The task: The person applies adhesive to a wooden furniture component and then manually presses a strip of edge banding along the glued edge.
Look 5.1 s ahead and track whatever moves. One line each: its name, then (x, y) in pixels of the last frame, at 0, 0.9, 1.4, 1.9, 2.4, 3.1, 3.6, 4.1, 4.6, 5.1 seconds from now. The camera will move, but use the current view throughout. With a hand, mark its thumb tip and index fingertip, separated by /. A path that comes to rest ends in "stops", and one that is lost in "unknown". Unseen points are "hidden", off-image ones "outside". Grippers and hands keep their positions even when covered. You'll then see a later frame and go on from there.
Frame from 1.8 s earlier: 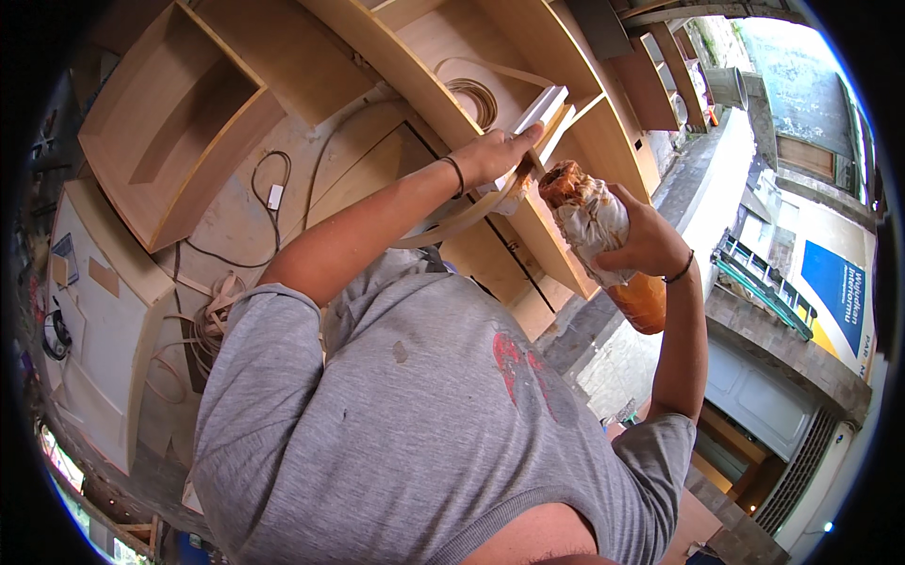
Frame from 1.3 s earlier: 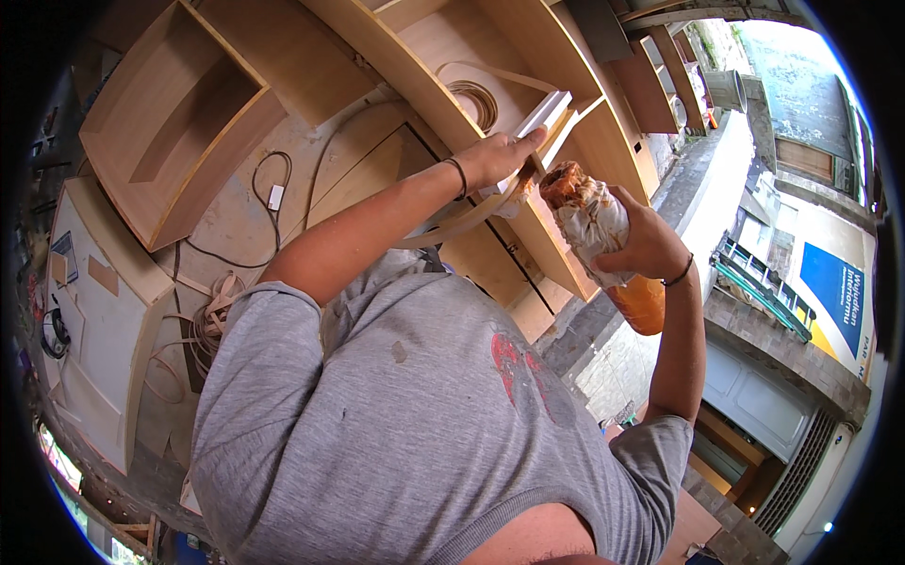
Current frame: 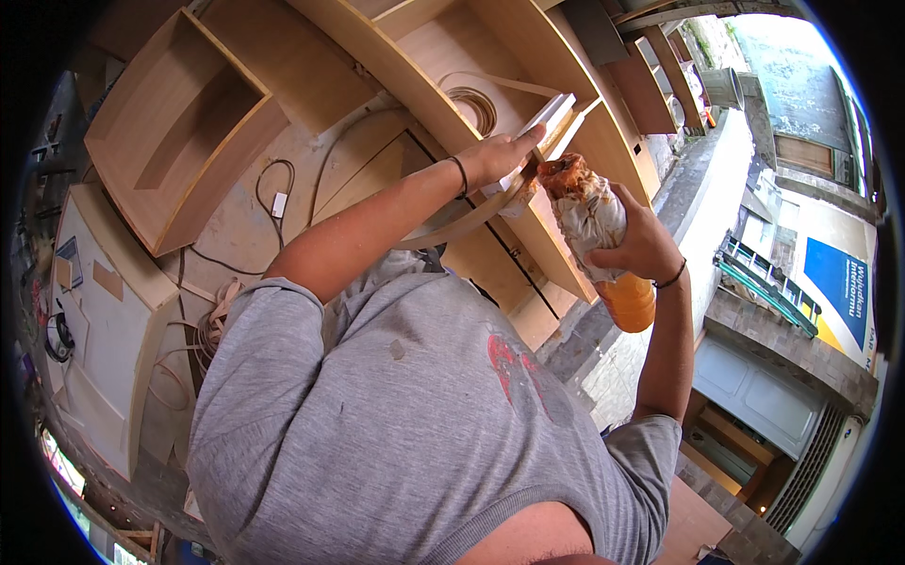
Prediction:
plastic-wrapped bottle of amber glue: (597, 236) (593, 235) (587, 232) (587, 231) (577, 238) (571, 246) (562, 271) (463, 319) (429, 320) (431, 319)
white channel-shaped gluing jig: (537, 147) (537, 142) (533, 140) (526, 144) (521, 143) (505, 142) (479, 129) (439, 130) (451, 132) (478, 145)
long tan edge banding strip: (484, 212) (484, 207) (483, 202) (476, 201) (473, 198) (462, 194) (437, 178) (401, 162) (416, 158) (457, 159)
left hand: (544, 129)/(526, 154) (539, 123)/(530, 154) (533, 120)/(525, 143) (519, 122)/(521, 147) (513, 121)/(505, 146) (513, 133)/(500, 154) (478, 131)/(475, 143) (440, 129)/(424, 141) (454, 135)/(432, 133) (472, 153)/(450, 157)
right hand: (594, 256)/(601, 188) (591, 261)/(605, 192) (577, 266)/(602, 197) (577, 263)/(607, 197) (567, 274)/(602, 206) (557, 287)/(602, 218) (551, 288)/(583, 268) (465, 314)/(473, 325) (430, 317)/(426, 330) (394, 317)/(387, 323)

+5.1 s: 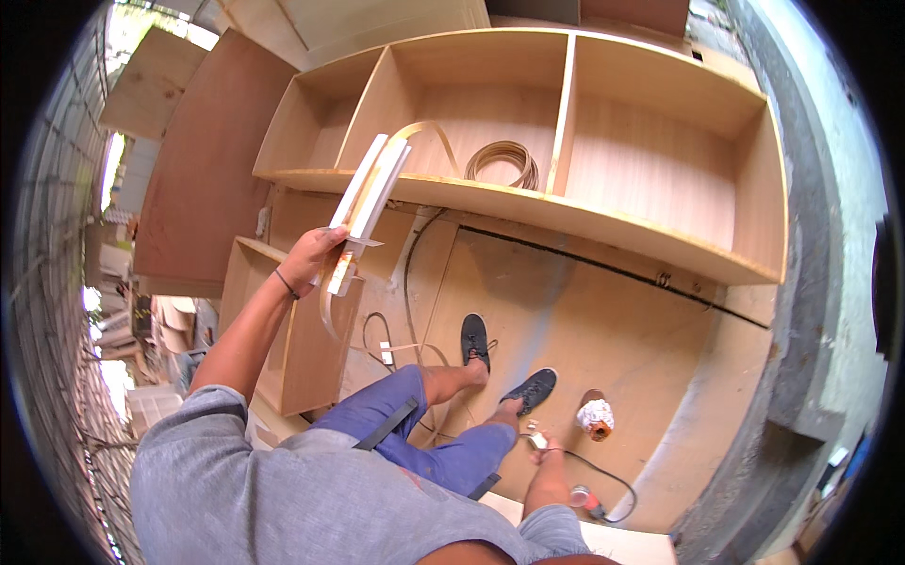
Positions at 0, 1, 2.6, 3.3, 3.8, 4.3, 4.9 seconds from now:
white channel-shaped gluing jig: (363, 209) (221, 162) (233, 89) (216, 87) (208, 74) (219, 74) (261, 75)
long tan edge banding strip: (348, 240) (238, 148) (317, 91) (287, 72) (262, 58) stops
left hand: (342, 225)/(356, 241) (186, 230)/(226, 224) (198, 130)/(234, 148) (187, 134)/(227, 135) (177, 126)/(211, 133) (189, 119)/(232, 127) (222, 122)/(235, 137)
right hand: (544, 428)/(540, 436) (299, 37)/(283, 53) outside outside outside outside outside

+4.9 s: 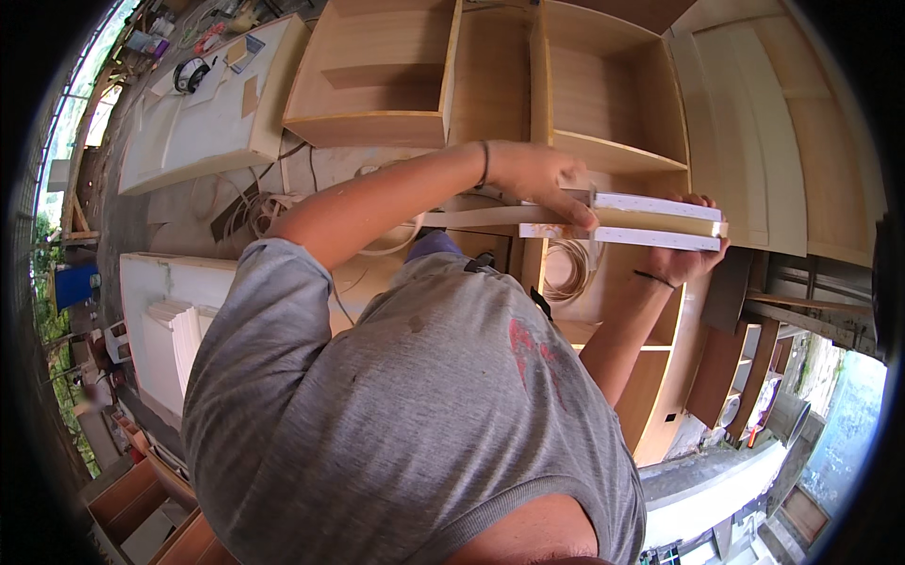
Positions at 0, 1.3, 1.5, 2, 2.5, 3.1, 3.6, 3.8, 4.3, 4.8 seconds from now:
white channel-shaped gluing jig: (629, 222) (662, 236) (648, 234) (646, 246) (591, 234) (578, 218) (611, 218) (609, 226) (602, 213) (564, 242)
long tan edge banding strip: (643, 220) (670, 235) (663, 234) (663, 244) (598, 236) (587, 218) (625, 214) (629, 227) (618, 208) (590, 244)
left hand: (581, 216)/(572, 172) (417, 133)/(411, 129) (583, 207)/(576, 193) (611, 250)/(596, 240) (544, 238)/(533, 231) (515, 227)/(520, 209) (575, 223)/(566, 213) (568, 238)/(553, 224) (559, 235)/(547, 207) (512, 271)/(511, 231)
right hand: (730, 249)/(722, 215) (756, 271)/(749, 234) (748, 260)/(740, 224) (739, 268)/(742, 233) (764, 288)/(756, 255) (760, 280)/(753, 254) (715, 227)/(708, 193) (755, 252)/(751, 229) (714, 231)/(702, 185) (780, 260)/(770, 233)

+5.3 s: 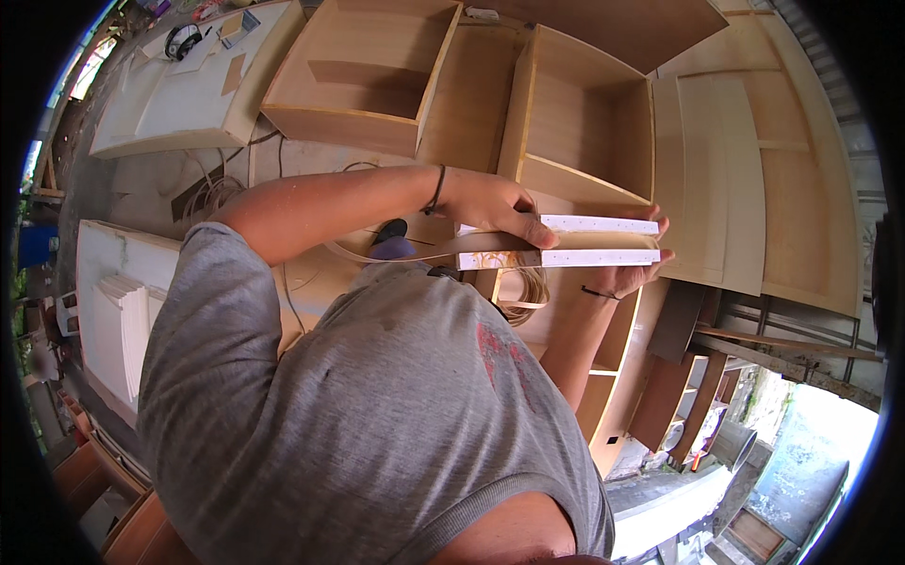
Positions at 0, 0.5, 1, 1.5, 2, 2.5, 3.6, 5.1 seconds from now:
white channel-shaped gluing jig: (568, 242) (519, 254) (583, 235) (643, 267) (657, 227) (670, 229) (638, 251) (571, 257)
long tan edge banding strip: (591, 242) (546, 257) (605, 233) (643, 269) (630, 221) (621, 215) (657, 253) (588, 255)
left hand: (550, 249)/(528, 240) (471, 277)/(471, 237) (545, 244)/(533, 228) (436, 260)/(451, 250) outside (275, 58)/(281, 44) (606, 267)/(600, 241) (519, 266)/(517, 238)
right hand: (674, 261)/(667, 224) (747, 294)/(733, 253) (702, 254)/(687, 221) (744, 304)/(740, 261) (736, 283)/(736, 245) (741, 269)/(739, 235) (739, 274)/(741, 245) (681, 274)/(671, 231)

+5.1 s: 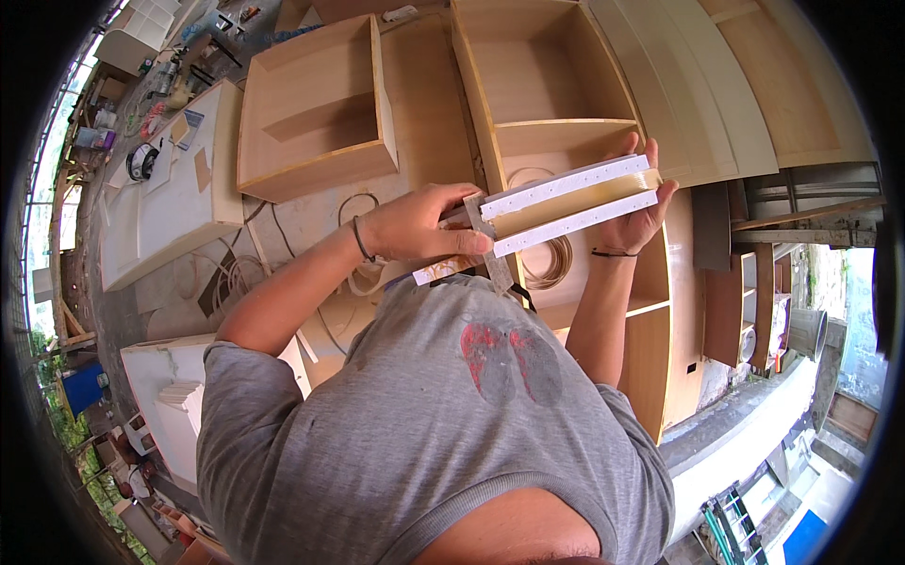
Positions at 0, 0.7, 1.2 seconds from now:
white channel-shaped gluing jig: (549, 213) (513, 228) (554, 191)
long tan edge banding strip: (566, 205) (543, 220) (572, 181)
left hand: (488, 247)/(487, 217) (452, 257)/(460, 230) (494, 226)/(493, 202)
right hand: (677, 185)/(648, 143) (776, 200)/(770, 179) (695, 165)/(676, 137)

